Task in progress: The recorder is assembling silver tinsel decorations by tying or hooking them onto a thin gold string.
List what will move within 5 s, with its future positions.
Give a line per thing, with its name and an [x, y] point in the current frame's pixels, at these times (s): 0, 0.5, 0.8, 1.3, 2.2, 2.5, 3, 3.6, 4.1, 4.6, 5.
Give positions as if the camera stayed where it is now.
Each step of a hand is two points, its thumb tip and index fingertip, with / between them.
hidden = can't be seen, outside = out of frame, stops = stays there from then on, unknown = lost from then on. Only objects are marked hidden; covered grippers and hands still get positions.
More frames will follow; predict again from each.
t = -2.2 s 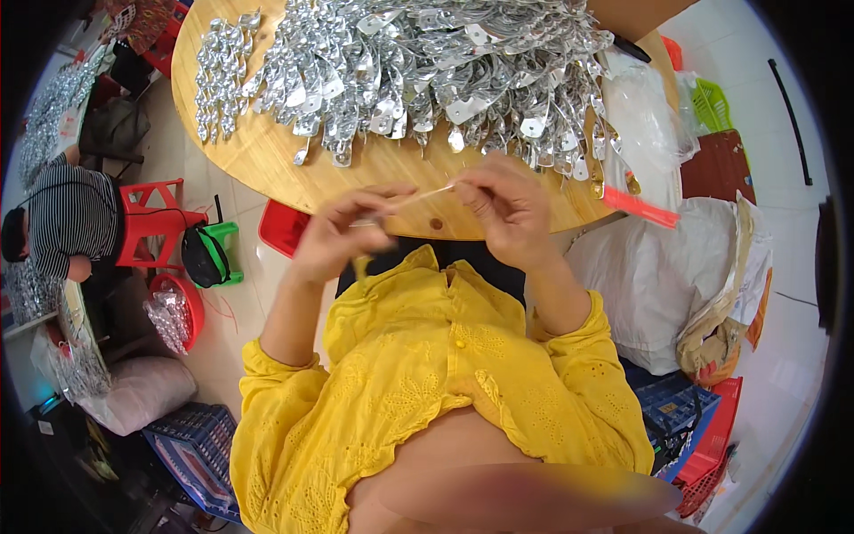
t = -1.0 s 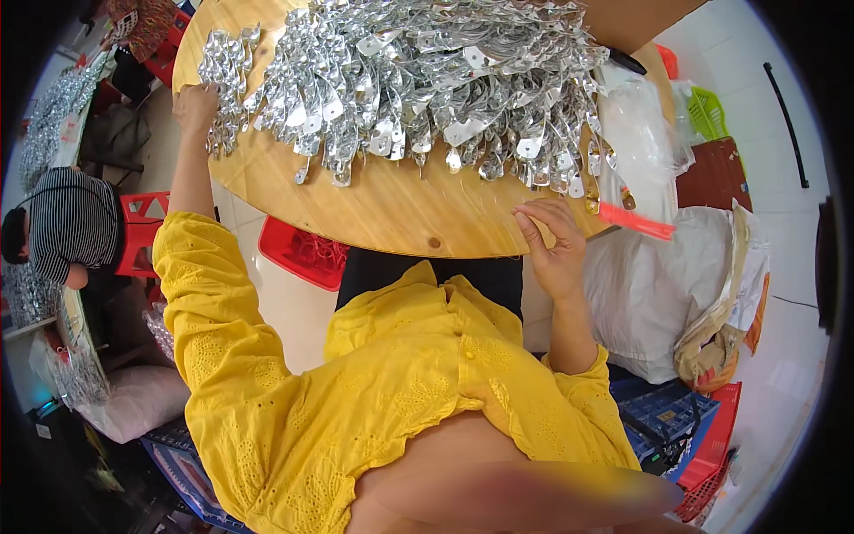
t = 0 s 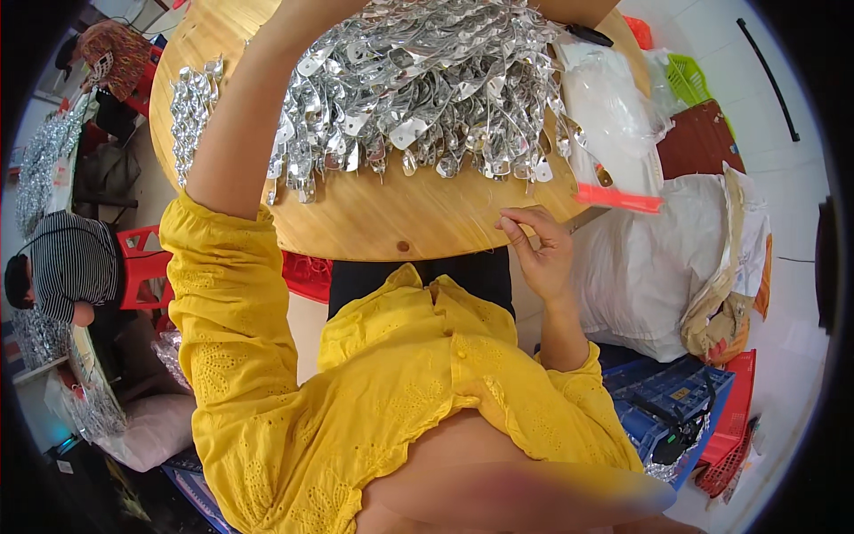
twisted silver spiral ornament: hidden hidden [458, 11] [590, 31] [371, 291] [375, 293] [390, 274] [387, 278] stops
thin gold string: hidden hidden hidden hidden hidden [480, 214] [443, 203] [412, 231] stops
left hand: outside outside outside [373, 165]/[393, 139] [388, 257]/[401, 249] [388, 250]/[408, 248] [392, 224]/[411, 212] [389, 228]/[412, 221] [386, 235]/[410, 228] [384, 234]/[407, 221] [384, 235]/[404, 221]
right hand: [510, 227]/[509, 215] [546, 186]/[548, 171] [537, 22]/[538, 2] [637, 33]/[640, 24] [506, 277]/[503, 269] [509, 255]/[504, 245] [459, 226]/[458, 215] [423, 247]/[423, 243] stops

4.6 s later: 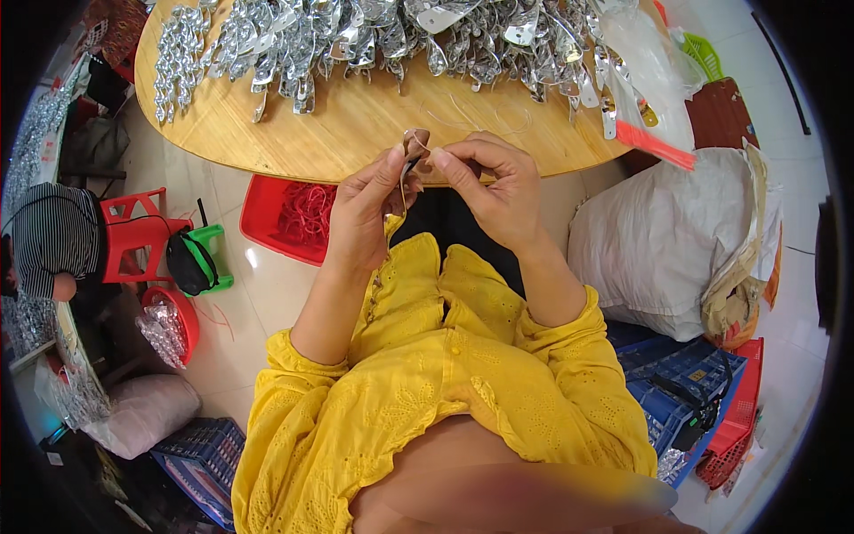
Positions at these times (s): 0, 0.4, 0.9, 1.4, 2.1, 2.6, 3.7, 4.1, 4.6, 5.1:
twisted silver spiral ornament: [394, 216] [393, 215] [395, 221] [370, 222] [363, 243] [361, 242] [396, 230] [405, 226] hidden hidden
thin gold string: [426, 150] [423, 148] [423, 156] [410, 135] [453, 112] [461, 108] [483, 89] [490, 85] [472, 118] [466, 130]
left hand: [395, 153]/[422, 143] [394, 153]/[419, 143] [408, 166]/[422, 147] [340, 121]/[355, 124] [378, 90]/[378, 99] [378, 91]/[377, 98] [489, 85]/[496, 97] [461, 104]/[468, 108] [461, 138]/[471, 116] [455, 145]/[469, 146]
right hand: [447, 162]/[443, 164] [443, 165]/[440, 166] [435, 169]/[445, 95] [464, 147]/[454, 129] [533, 121]/[534, 118] [558, 114]/[554, 109] [505, 92]/[505, 81] [534, 65]/[556, 28] [495, 152]/[534, 135] [496, 149]/[456, 127]

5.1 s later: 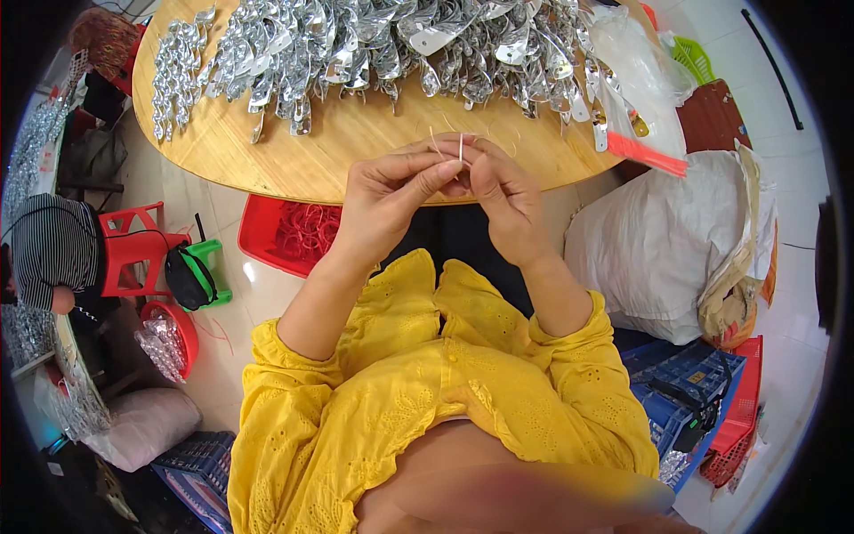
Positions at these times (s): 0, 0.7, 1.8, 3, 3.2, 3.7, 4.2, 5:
twisted silver spiral ornament: hidden hidden [300, 297] [160, 101] [172, 96] [170, 97] hidden hidden
thin gold string: [460, 151] [439, 195] [372, 209] hidden hidden hidden hidden hidden
left hand: [449, 166]/[463, 167] [442, 188]/[439, 201] [261, 213]/[264, 218] [148, 60]/[147, 58] [175, 51]/[167, 49] [179, 57]/[162, 36] unknown
right hand: [489, 170]/[450, 147] [465, 195]/[459, 188] [476, 215]/[475, 212] [492, 167]/[482, 141] [495, 166]/[488, 139] [498, 162]/[490, 137] [497, 164]/[490, 141] [503, 155]/[497, 136]

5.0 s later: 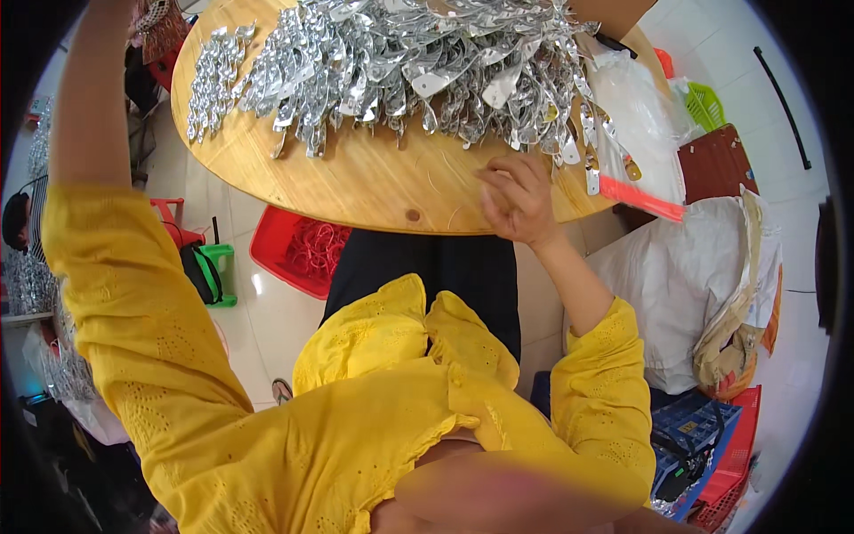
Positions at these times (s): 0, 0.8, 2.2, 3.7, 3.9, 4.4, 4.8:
twisted silver spiral ornament: hidden [451, 309] [371, 229] [374, 235] [374, 235] [371, 238] [372, 244]
left hand: outside [381, 322]/[391, 315] [373, 213]/[403, 205] [375, 187]/[399, 187] [374, 187]/[399, 190] [372, 188]/[397, 191] [377, 191]/[405, 190]
right hand: [493, 191]/[487, 173] [524, 264]/[481, 282] [511, 155]/[508, 145] [414, 204]/[431, 182] [414, 204]/[436, 185] [413, 203]/[437, 184] [408, 200]/[431, 180]

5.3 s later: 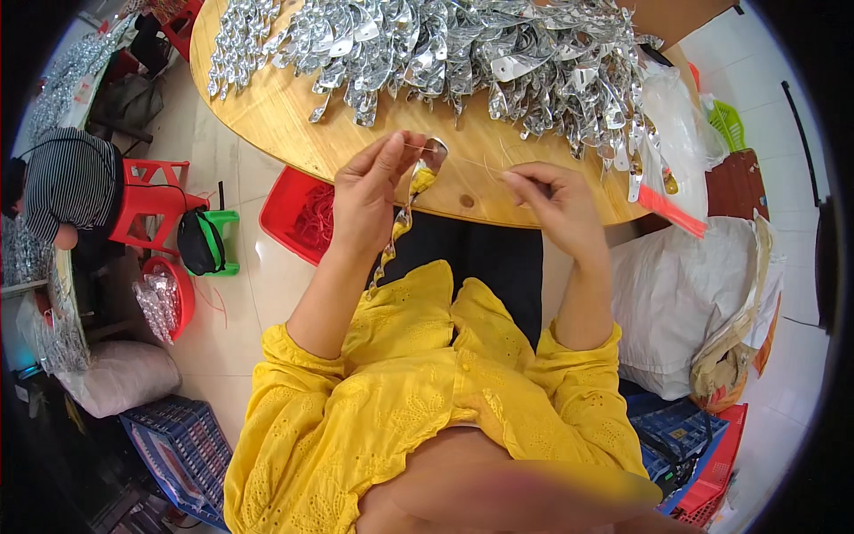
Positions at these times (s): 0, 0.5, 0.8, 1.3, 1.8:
twisted silver spiral ornament: [402, 220] hidden hidden hidden [444, 237]
thin gold string: [470, 163] [510, 135] [514, 142] [538, 146] [545, 123]
left hand: [400, 145]/[416, 136] [502, 139]/[500, 137] unknown
right hand: [511, 187]/[510, 184] [537, 147]/[540, 138] [570, 152]/[572, 147] [607, 153]/[602, 146] [552, 135]/[556, 121]

